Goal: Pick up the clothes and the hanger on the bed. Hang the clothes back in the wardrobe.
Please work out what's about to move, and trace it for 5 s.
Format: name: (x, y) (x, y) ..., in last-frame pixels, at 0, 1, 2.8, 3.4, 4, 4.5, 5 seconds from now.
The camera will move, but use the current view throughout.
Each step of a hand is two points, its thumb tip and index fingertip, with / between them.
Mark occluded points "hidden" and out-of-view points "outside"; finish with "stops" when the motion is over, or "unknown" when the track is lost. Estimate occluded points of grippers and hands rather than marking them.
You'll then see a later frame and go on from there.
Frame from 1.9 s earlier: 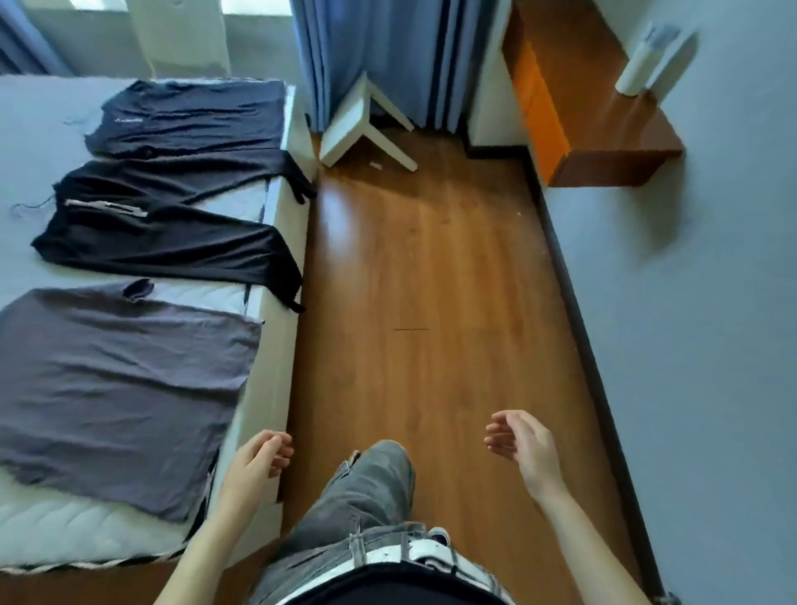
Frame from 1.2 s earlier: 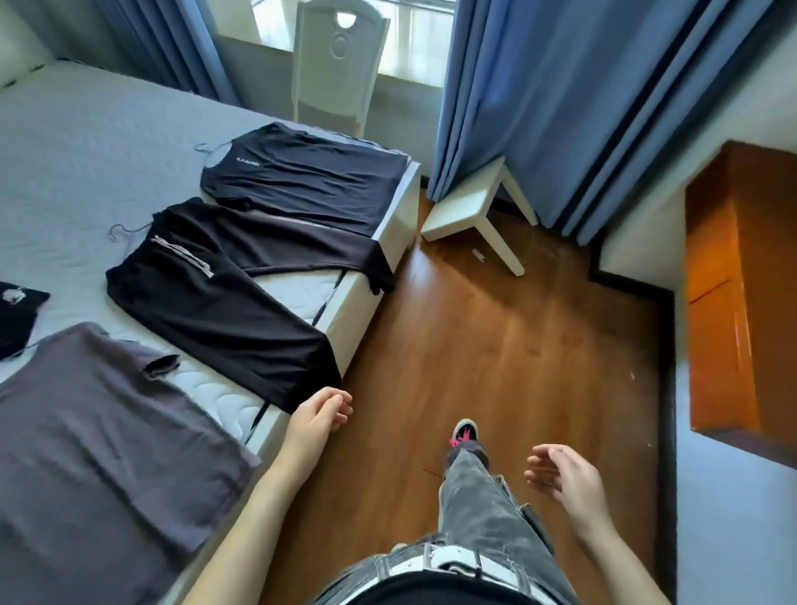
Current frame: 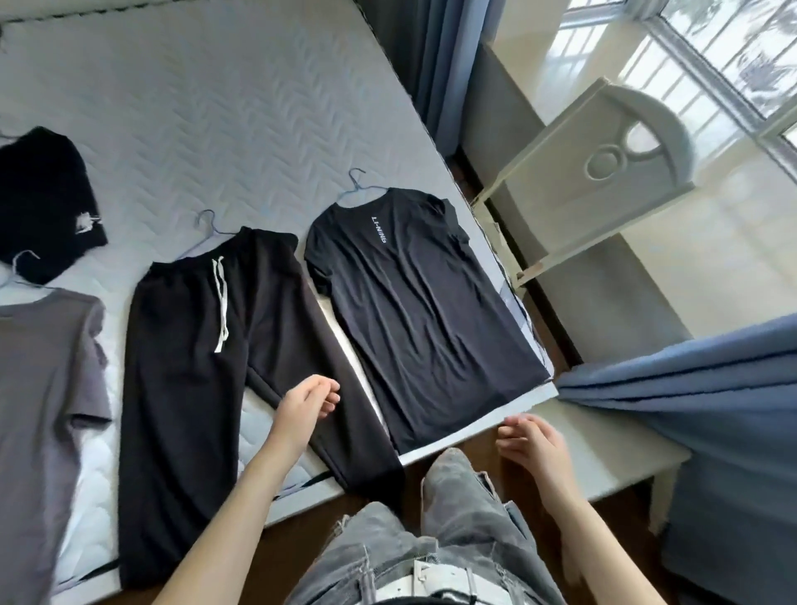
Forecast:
black Li-Ning T-shirt on blue hanger: (421, 312) (390, 284) outside outside outside outside outside
left hand: (326, 388)/(341, 395) (344, 198)/(336, 195) outside outside unknown
right hand: (519, 424)/(505, 426) (420, 243)/(419, 230) outside outside outside outside outside

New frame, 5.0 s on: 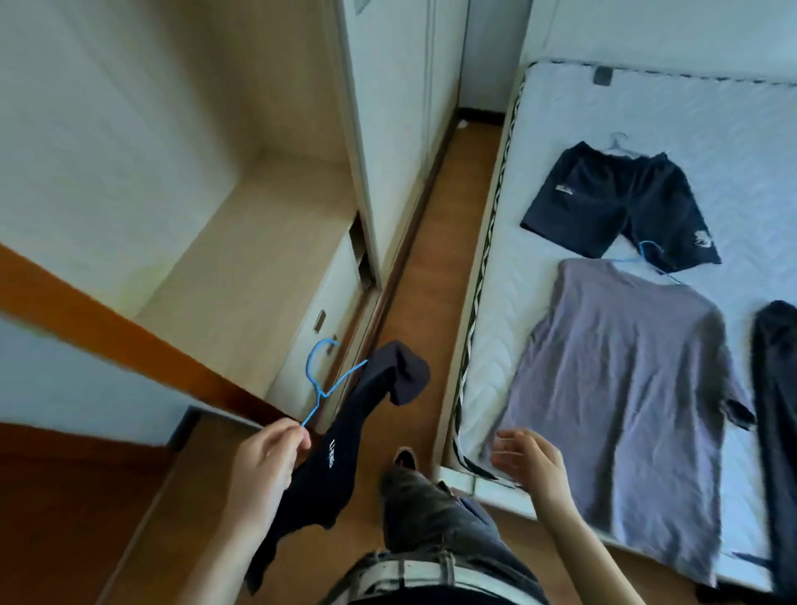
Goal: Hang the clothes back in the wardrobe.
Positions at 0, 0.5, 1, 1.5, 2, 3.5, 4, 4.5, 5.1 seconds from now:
black Li-Ning T-shirt on blue hanger: (330, 462) (397, 271) (458, 162) (505, 161) (512, 164) (424, 59) (304, 101) outside outside
gray-purple T-shirt on blue hanger: (629, 405) (629, 405) (629, 405) (651, 380) (644, 379) outside (353, 77) outside outside
left hand: (304, 432)/(303, 455) (375, 226)/(373, 237) (453, 113)/(448, 122) (505, 123)/(511, 126) (509, 128)/(518, 126) outside/(396, 0) (253, 64)/(266, 60) outside outside
right hand: (517, 438)/(498, 440) (535, 290)/(518, 284) (579, 217)/(568, 212) (641, 234)/(644, 242) (644, 248)/(638, 250) outside (344, 4)/(347, 6) outside outside

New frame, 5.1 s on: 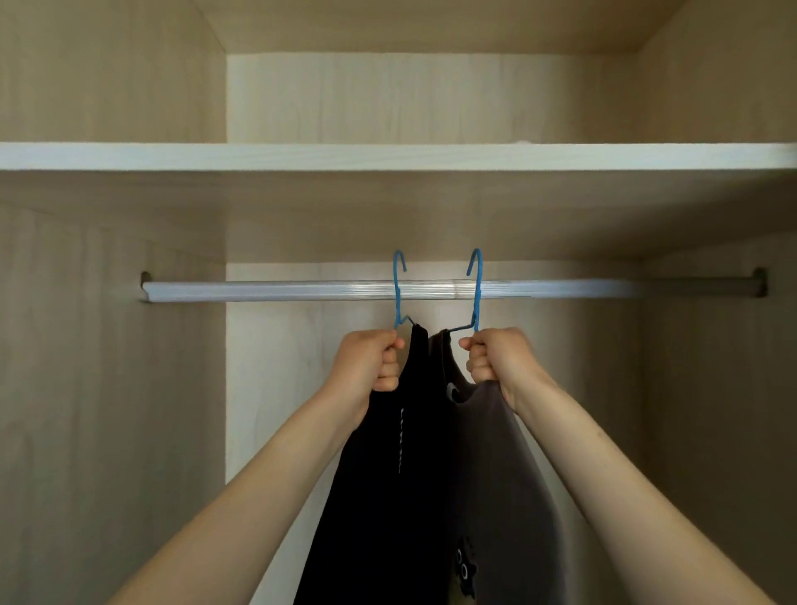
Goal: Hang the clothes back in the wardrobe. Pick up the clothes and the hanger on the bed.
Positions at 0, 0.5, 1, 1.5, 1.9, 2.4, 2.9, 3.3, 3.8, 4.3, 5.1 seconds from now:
black Li-Ning T-shirt on blue hanger: (386, 499) (479, 488) (552, 497) (532, 541) (497, 538) (497, 538) hidden hidden hidden hidden hidden
gray-purple T-shirt on blue hanger: (498, 505) (578, 502) (661, 536) outside outside outside hidden hidden hidden hidden hidden
left hand: (392, 338)/(399, 345) (488, 333)/(494, 340) (556, 346)/(565, 356) (544, 365)/(535, 350) outside unknown
right hand: (476, 346)/(463, 346) (561, 349)/(545, 347) (615, 356)/(597, 361) (620, 361)/(615, 360) outside unknown

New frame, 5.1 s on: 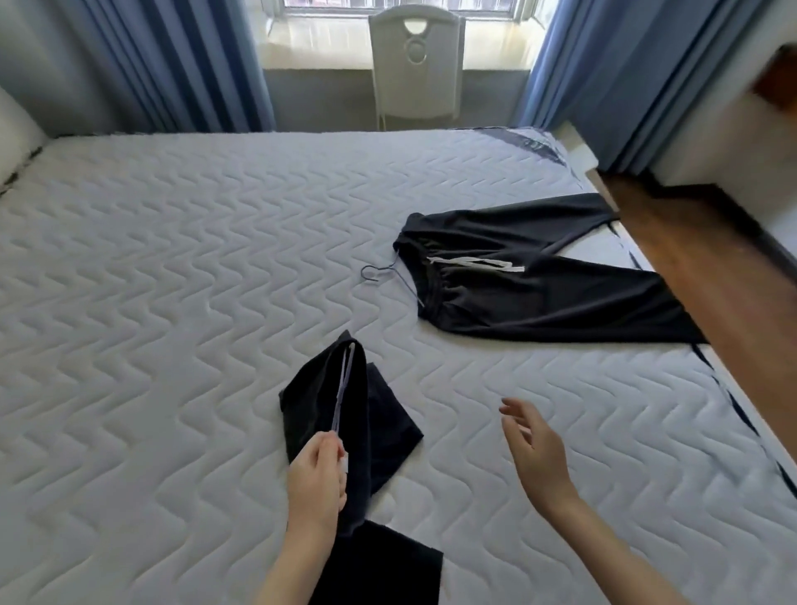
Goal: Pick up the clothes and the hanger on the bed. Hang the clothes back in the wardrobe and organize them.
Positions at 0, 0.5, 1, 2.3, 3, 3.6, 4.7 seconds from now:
dark shorts on purple hanger: (355, 437) (355, 421) (349, 418) (528, 277) hidden hidden hidden
black drawstring pants on purple hanger: (542, 274) (510, 284) (499, 289) hidden hidden hidden hidden
left hand: (334, 443)/(338, 463) (378, 378)/(381, 396) (377, 384)/(381, 401) unknown
right hand: (505, 420)/(498, 404) (431, 309)/(434, 292) (416, 310)/(423, 307) unknown

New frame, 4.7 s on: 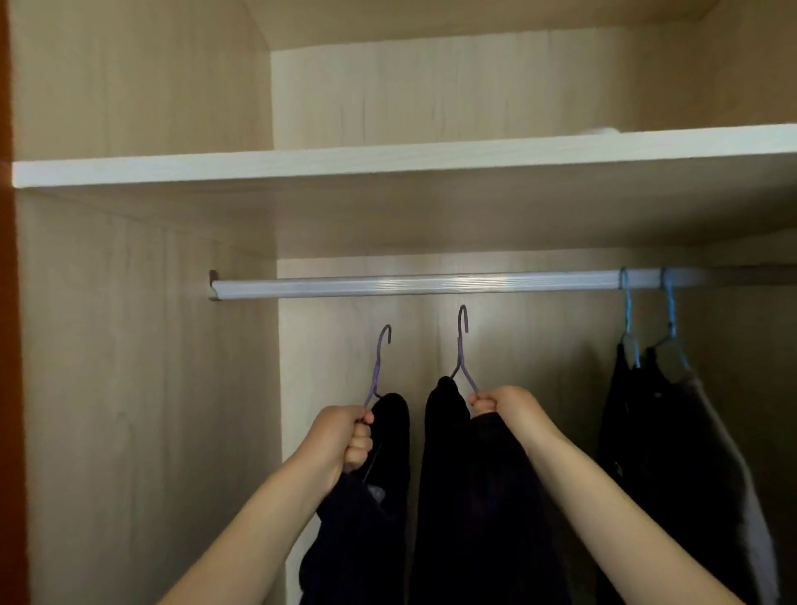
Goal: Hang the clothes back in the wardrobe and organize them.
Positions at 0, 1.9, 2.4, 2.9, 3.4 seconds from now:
black Li-Ning T-shirt on blue hanger: (641, 462) (641, 462) (641, 462) (641, 462) (654, 500)
dark shorts on purple hanger: (361, 524) (427, 486) (438, 494) (450, 489) (450, 457)
black drawstring pants on purple hanger: (479, 518) (515, 489) (517, 496) (525, 508) (518, 494)
left hand: (364, 417)/(366, 420) (388, 345)/(392, 345) (401, 359)/(410, 353) (418, 361)/(426, 362) (390, 288)/(373, 279)
right hand: (481, 396)/(464, 403) (496, 365)/(493, 368) (495, 372)/(490, 377) (498, 380)/(491, 386) (615, 329)/(632, 315)

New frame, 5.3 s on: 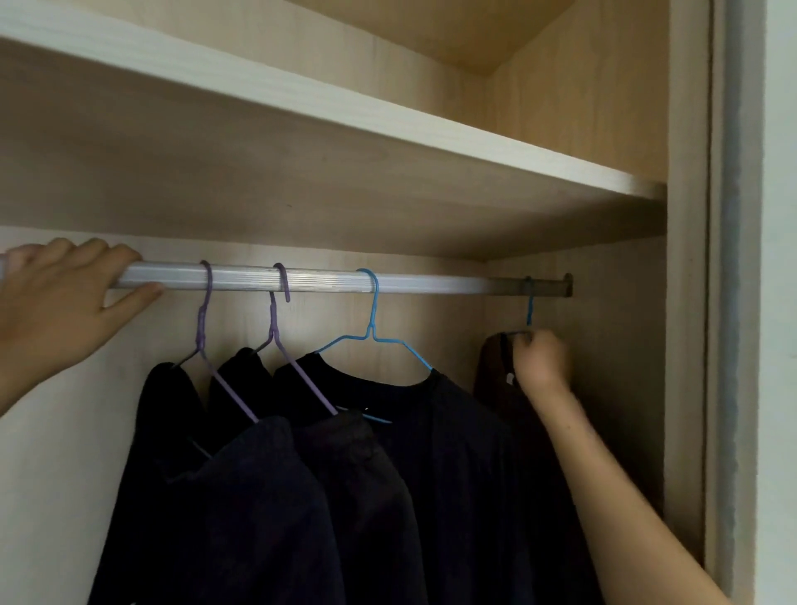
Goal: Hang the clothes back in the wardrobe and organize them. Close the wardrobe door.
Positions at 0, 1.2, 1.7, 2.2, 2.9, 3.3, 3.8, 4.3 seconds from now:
gray-purple T-shirt on blue hanger: (542, 480) (493, 481) stops
dark shorts on purple hanger: (218, 511) (218, 511) (218, 511) (199, 571) (152, 581) outside stops
black drawstring pants on purple hanger: (361, 499) (342, 525) (384, 513) (336, 578) stops
left hand: (142, 290)/(124, 278) (149, 285)/(126, 275) (147, 282)/(125, 272) (136, 271)/(139, 268) (120, 265)/(124, 255) outside unknown
right hand: (526, 336)/(520, 345) (272, 341)/(293, 369) (376, 364)/(366, 383) (199, 368)/(211, 384) (166, 388)/(166, 367) outside outside outside

